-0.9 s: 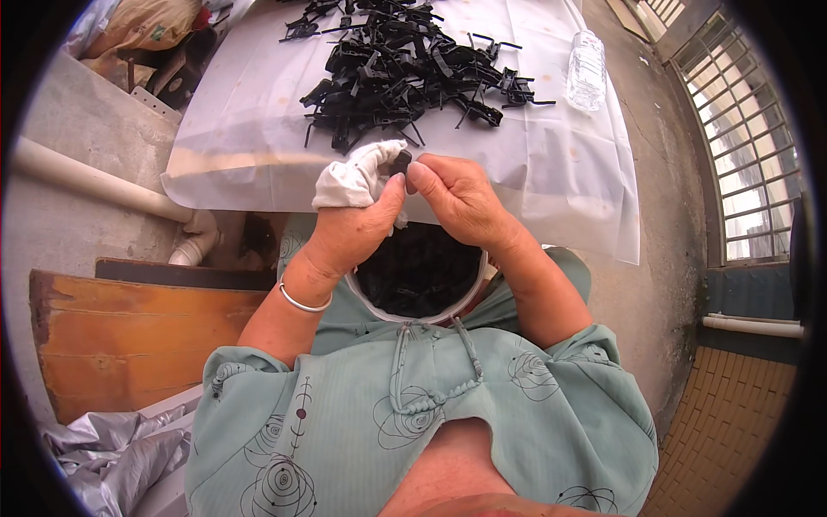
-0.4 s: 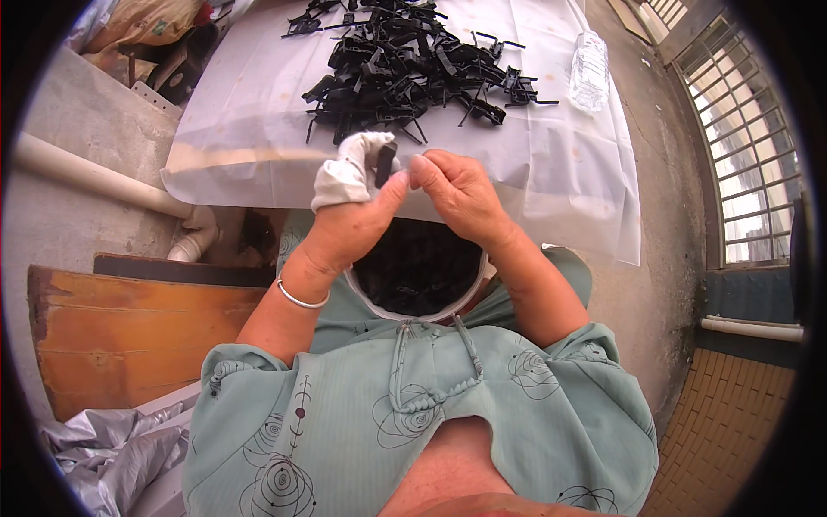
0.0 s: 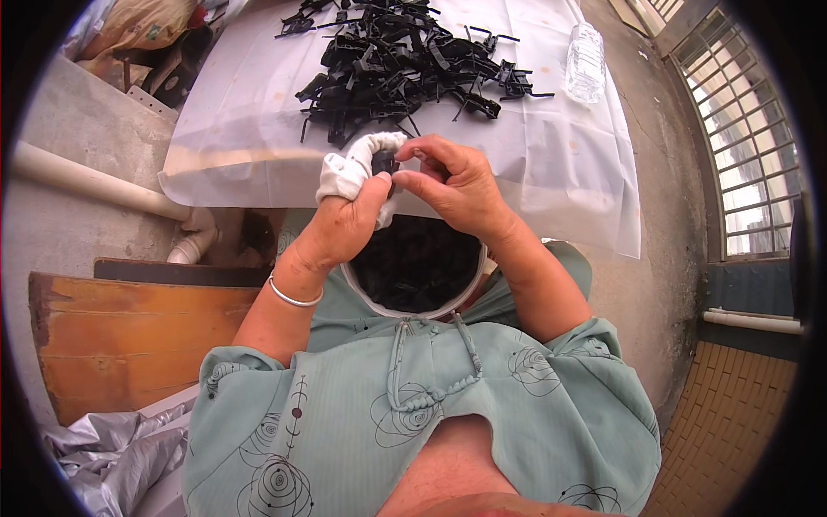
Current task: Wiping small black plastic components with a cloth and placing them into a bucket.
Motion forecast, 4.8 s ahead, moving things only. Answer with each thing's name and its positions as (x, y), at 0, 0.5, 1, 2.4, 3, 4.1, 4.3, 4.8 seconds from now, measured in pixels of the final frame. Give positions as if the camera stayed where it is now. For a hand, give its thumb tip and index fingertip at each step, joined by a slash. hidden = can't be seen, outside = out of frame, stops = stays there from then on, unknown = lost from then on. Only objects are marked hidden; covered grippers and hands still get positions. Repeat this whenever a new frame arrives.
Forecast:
white cloth: (349, 171) (356, 181) (329, 172) (396, 244) (383, 185) (380, 183) (377, 180) (367, 190)
small black plastic component: (395, 111) (395, 111) (404, 114) (456, 292) (433, 193) (419, 179) (415, 174) (412, 201)
left hand: (386, 168)/(394, 142) (390, 183)/(395, 161) (369, 165)/(368, 145) (434, 293)/(456, 269) (436, 191)/(441, 169) (420, 187)/(431, 164) (420, 186)/(428, 162) (408, 197)/(413, 166)
right hand: (401, 173)/(408, 165) (391, 173)/(393, 189) (427, 128)/(438, 128) (424, 225)/(403, 235) (439, 162)/(452, 168) (425, 182)/(431, 181) (428, 178)/(433, 190) (448, 143)/(461, 142)

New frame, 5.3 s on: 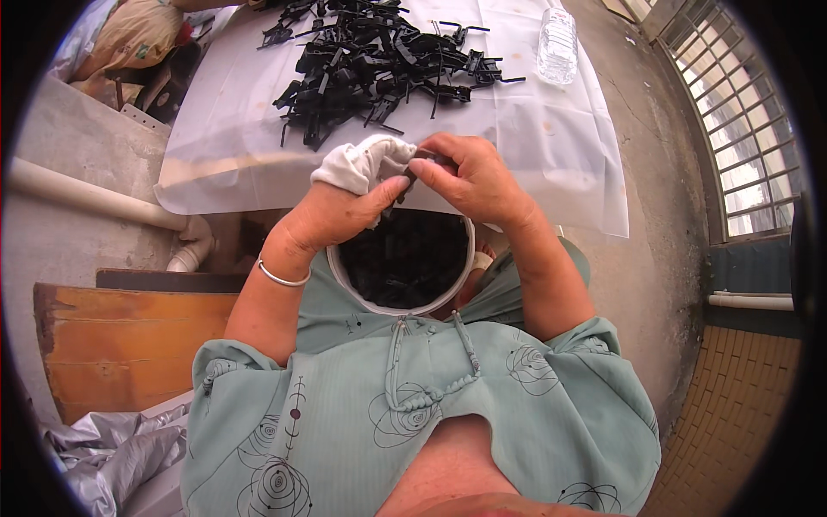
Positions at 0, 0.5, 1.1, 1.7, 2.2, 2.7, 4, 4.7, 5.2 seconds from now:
white cloth: (359, 164) (346, 175) (328, 169) (347, 176) (341, 192) (361, 192) (350, 190) (341, 173) (356, 177)
small black plastic component: (421, 164) (393, 158) (366, 153) (375, 168) (373, 185) hidden hidden hidden hidden
small black plastic component: (381, 111) (381, 111) (381, 111) (381, 111) (381, 111) (370, 155) (384, 173) (369, 158) (388, 168)
left hand: (404, 179)/(414, 154) (398, 176)/(398, 153) (380, 162)/(373, 138) (386, 181)/(396, 157) (379, 191)/(377, 160) (353, 155)/(369, 153) (385, 184)/(387, 157) (377, 166)/(379, 141) (389, 176)/(395, 151)
right hand: (416, 178)/(418, 158) (401, 159)/(410, 165) (398, 171)/(403, 173) (396, 169)/(404, 176) (387, 157)/(399, 165) (407, 171)/(410, 164) (391, 172)/(388, 192) (400, 180)/(402, 165) (395, 172)/(402, 182)

